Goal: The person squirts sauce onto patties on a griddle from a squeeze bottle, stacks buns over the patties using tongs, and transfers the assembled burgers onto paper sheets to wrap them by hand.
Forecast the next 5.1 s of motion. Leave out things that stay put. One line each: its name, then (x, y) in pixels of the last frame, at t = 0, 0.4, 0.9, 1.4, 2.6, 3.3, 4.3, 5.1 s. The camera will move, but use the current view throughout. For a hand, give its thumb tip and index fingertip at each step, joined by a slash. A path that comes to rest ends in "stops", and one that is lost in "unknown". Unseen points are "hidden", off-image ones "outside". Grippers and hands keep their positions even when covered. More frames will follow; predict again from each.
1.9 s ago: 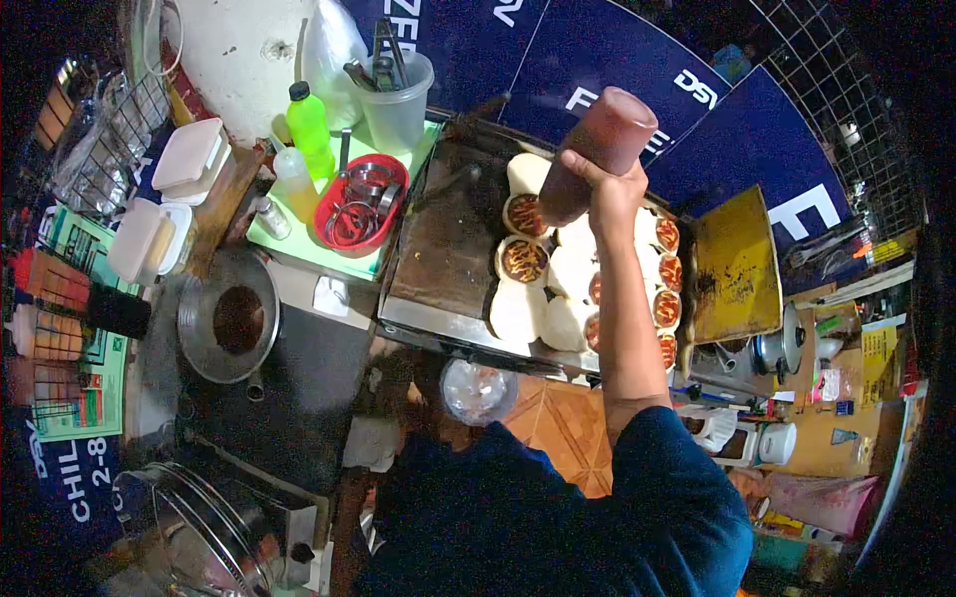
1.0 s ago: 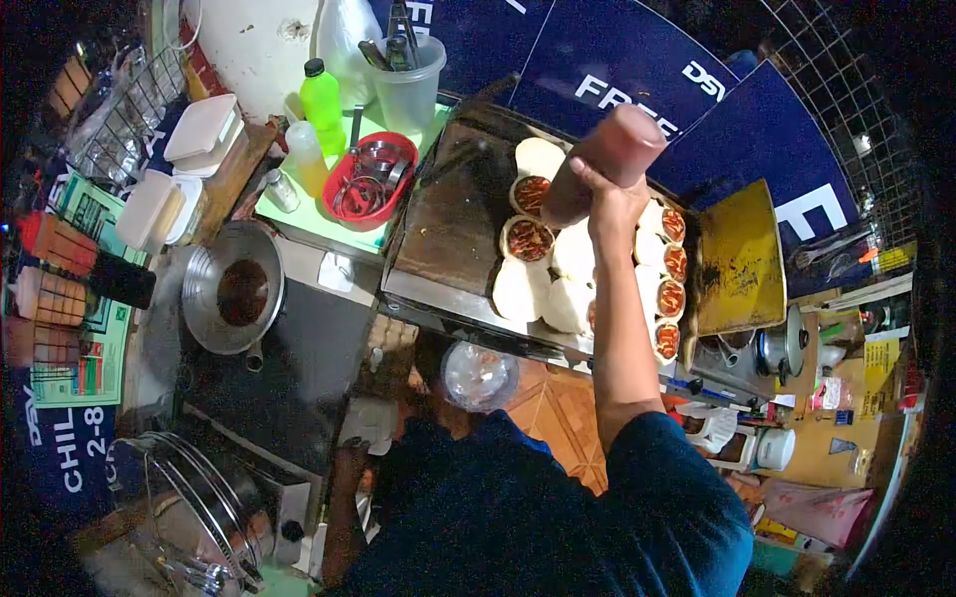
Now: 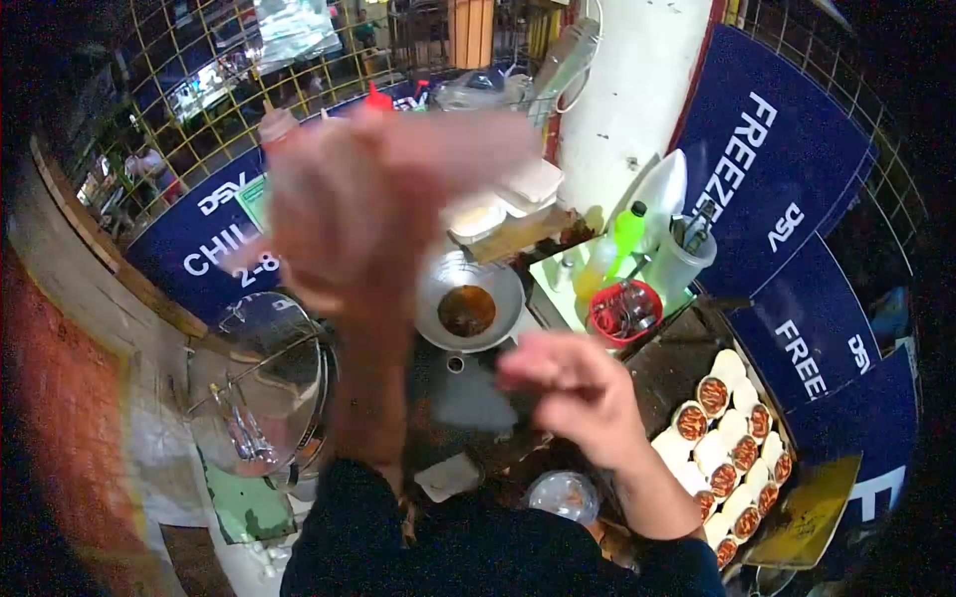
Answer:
dark red sauce squeeze bottle: (436, 154) outside (452, 11) hidden hidden (483, 39) hidden hidden
metal tongs: (698, 228) (698, 228) (698, 228) (702, 224) (759, 237) (767, 252) (773, 493) (751, 514)
left hand: (423, 186)/(363, 148) outside outside outside (613, 396)/(615, 369) (563, 414)/(562, 397) (612, 472)/(618, 457) (628, 484)/(634, 468)
right hand: (560, 397)/(530, 343) (586, 424)/(590, 409) (697, 389)/(698, 383) (712, 198)/(711, 179) (797, 248)/(799, 237) (815, 271)/(820, 269) (769, 531)/(770, 534) (748, 551)/(747, 556)

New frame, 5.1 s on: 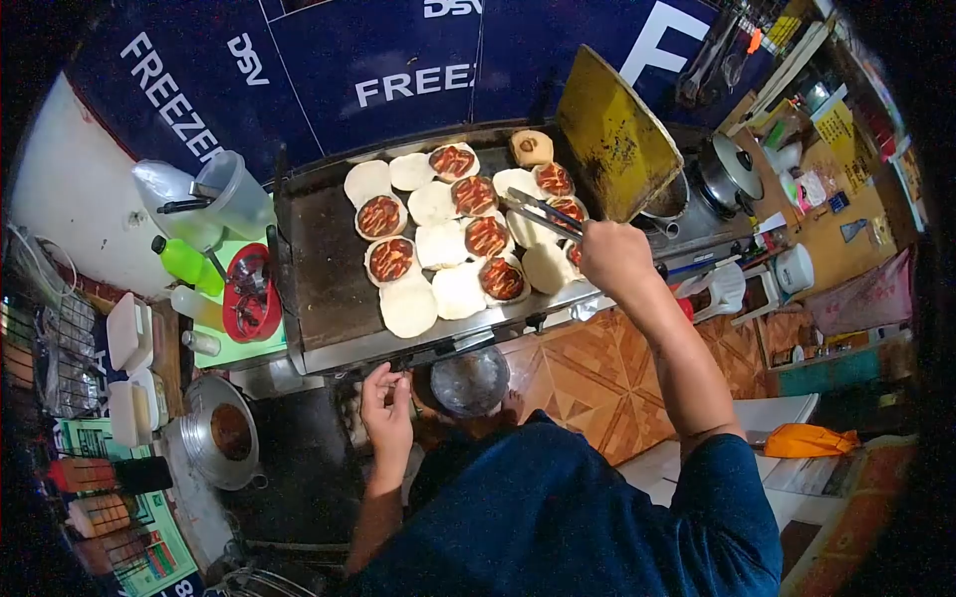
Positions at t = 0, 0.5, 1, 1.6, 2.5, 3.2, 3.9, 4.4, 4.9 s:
metal tongs: (550, 215) (617, 223) (580, 264) (632, 276) (592, 326) (623, 320) (518, 342) (551, 343) (478, 288)
burger with brown toast spot: (550, 222) (550, 222) (550, 222) (573, 218) stops
round burger with brown toast spot: (560, 264) (560, 264) (560, 264) (560, 264) (560, 264) (590, 257) stops
pale golden burger: (484, 284) (484, 284) (484, 284) (484, 284) (484, 284) (484, 284) (484, 282) (507, 282) (506, 283)
left hand: (404, 382)/(390, 366) (397, 379)/(382, 363) (410, 369)/(397, 353) (415, 369)/(401, 351) (436, 359)/(421, 342) (441, 364)/(426, 345) (415, 382)/(401, 364) (402, 379)/(388, 360) (388, 385)/(373, 367)
right hand: (589, 250)/(596, 250) (642, 256)/(648, 261) (625, 317)/(633, 298) (648, 318)/(650, 317) (628, 376)/(637, 350) (647, 375)/(660, 355) (569, 390)/(572, 370) (584, 401)/(593, 380) (540, 340)/(535, 309)

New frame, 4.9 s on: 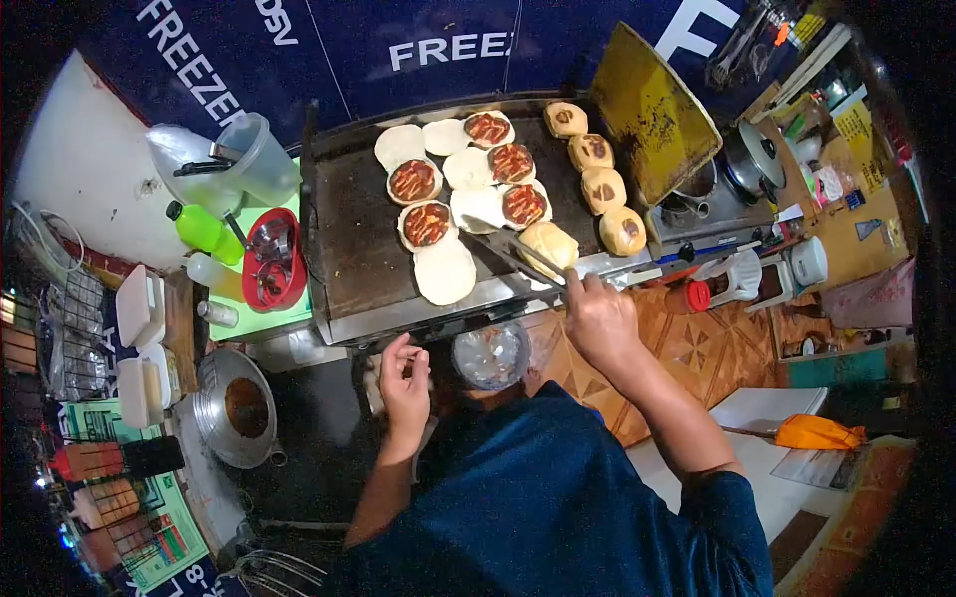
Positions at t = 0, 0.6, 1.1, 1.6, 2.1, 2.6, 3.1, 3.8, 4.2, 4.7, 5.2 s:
metal tongs: (523, 254) (559, 241) (581, 210) (477, 163) (562, 156) (586, 163) (557, 290) (531, 296) (535, 288) (580, 142) (561, 132)
pale creased burger: (505, 206) (529, 203) stops
golden burger with light toast mark: (494, 166) (494, 166) (516, 155) stops
golden burger: (471, 131) (471, 131) (471, 131) (469, 132) (491, 128) stops
left hand: (423, 354)/(408, 336) (418, 349)/(402, 331) (413, 354)/(397, 337) (409, 356)/(395, 340) (399, 357)/(383, 343) (407, 371)/(390, 357) (456, 360)/(441, 343) (816, 495)/(840, 442) (713, 437)/(722, 404) (497, 428)/(487, 419) (487, 416)/(478, 407)
right hand: (585, 308)/(580, 277) (608, 287)/(609, 257) (599, 240)/(598, 251) (534, 196)/(534, 188) (586, 190)/(589, 195) (626, 217)/(635, 202) (590, 338)/(595, 310) (625, 306)/(600, 276) (625, 292)/(600, 267) (634, 172)/(630, 159) (616, 167)/(618, 163)

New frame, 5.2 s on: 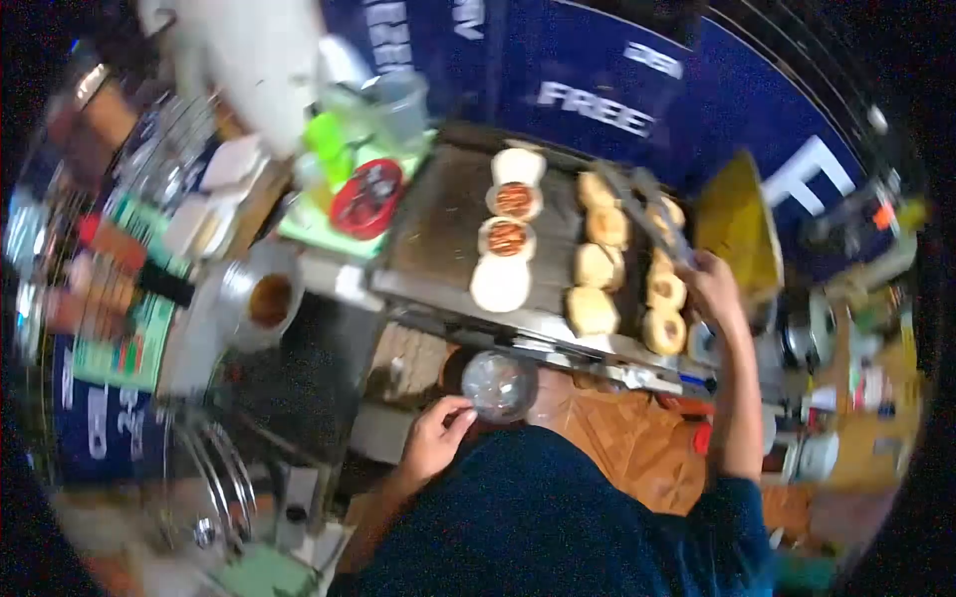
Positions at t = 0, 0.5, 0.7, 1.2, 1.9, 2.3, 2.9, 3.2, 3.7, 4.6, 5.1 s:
metal tongs: (650, 216) (642, 211) (652, 214) (628, 203) (590, 192) (454, 199) (307, 230) (285, 267) (268, 290) (490, 305) (569, 336)
white paper wrapper: hidden hidden hidden (349, 269) (337, 282) (325, 285) (306, 313) (261, 386) (304, 376) (453, 426) (480, 412)
left hand: (468, 413)/(464, 402) (322, 273)/(329, 271) (335, 279)/(341, 283) (330, 284)/(360, 284) (362, 304)/(358, 302) (328, 294)/(324, 303) (288, 321)/(291, 319) (239, 411)/(237, 409) (293, 354)/(294, 355) (435, 418)/(425, 408) (480, 423)/(476, 418)
right hand: (680, 266)/(684, 265) (663, 286)/(642, 282) (675, 301)/(658, 289) (640, 289)/(634, 280) (603, 286)/(602, 266) (438, 287)/(445, 275) (328, 297)/(333, 280) (340, 280)/(338, 268) (301, 376)/(310, 351) (478, 417)/(489, 388) (495, 415)/(510, 389)

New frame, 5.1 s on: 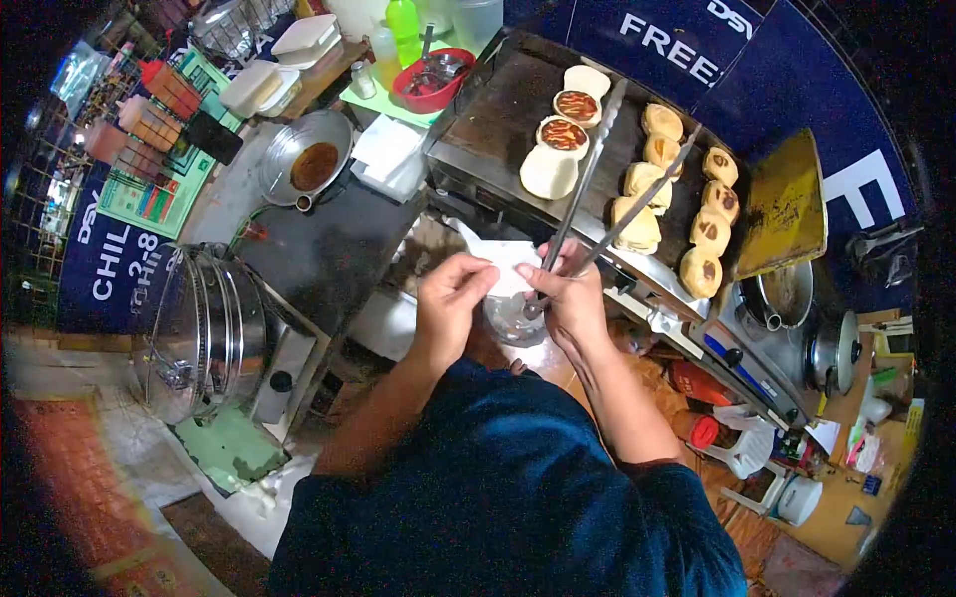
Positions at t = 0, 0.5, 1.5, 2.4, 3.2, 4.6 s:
metal tongs: (612, 201) (552, 197) (717, 356) (603, 326) (368, 289) (601, 188)
round burger with brown toast spot: (701, 272) (701, 272) (701, 272) (580, 239) hidden hidden
white paper wrapper: (503, 263) (487, 271) (433, 260) (509, 255) (341, 282) (293, 244)
left hand: (501, 275)/(498, 270) (438, 262)/(432, 256) (400, 217)/(391, 208) (499, 235)/(496, 237) (336, 289)/(332, 278) (522, 290)/(498, 290)
right hand: (519, 266)/(540, 248) (533, 294)/(554, 277) (716, 390)/(705, 402) (619, 401)/(634, 371) (393, 300)/(398, 307) (532, 261)/(550, 246)

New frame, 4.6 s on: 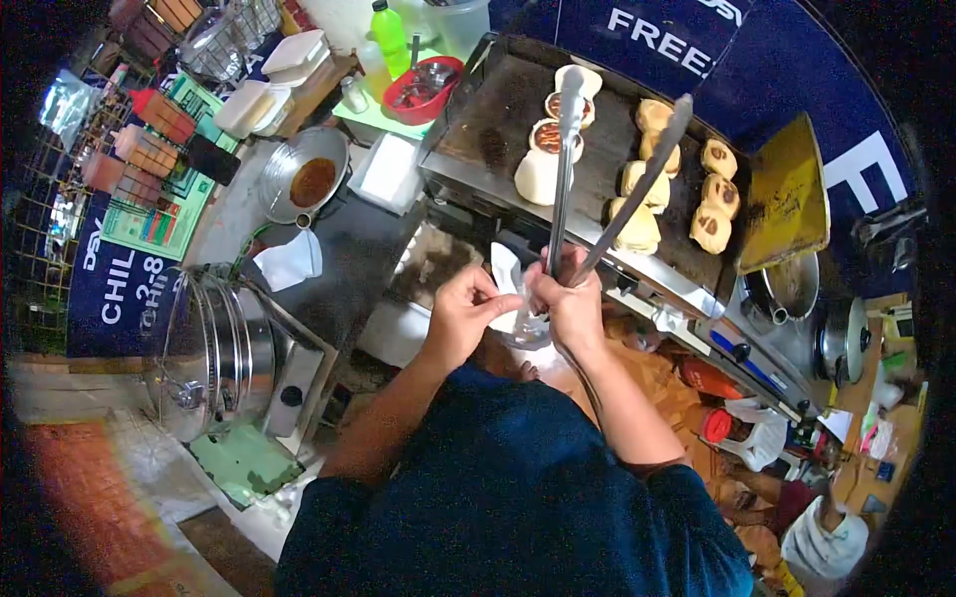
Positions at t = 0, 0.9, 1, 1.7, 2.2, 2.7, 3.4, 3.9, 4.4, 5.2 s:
metal tongs: (593, 194) (629, 245) (650, 246) (645, 241) (627, 252) (644, 257) (653, 255) (662, 255) (694, 293) (708, 288)
white paper wrapper: (506, 287) (560, 340) (555, 333) (564, 350) (556, 320) (564, 327) (553, 307) (540, 308) (465, 257) (443, 283)
left hand: (518, 302)/(495, 302) (569, 350)/(547, 340) (564, 348)/(538, 337) (561, 333)/(553, 327) (544, 304)/(548, 307) (546, 302)/(550, 307) (527, 297)/(532, 297) (497, 294)/(492, 295) (446, 317)/(445, 314) (419, 233)/(418, 232)
right hand: (527, 272)/(545, 256) (566, 331)/(578, 306) (573, 327)/(587, 302) (568, 331)/(590, 306) (565, 326)/(583, 306) (576, 317)/(597, 296) (575, 311)/(600, 289) (583, 311)/(605, 296) (676, 363)/(664, 352) (689, 347)/(688, 341)

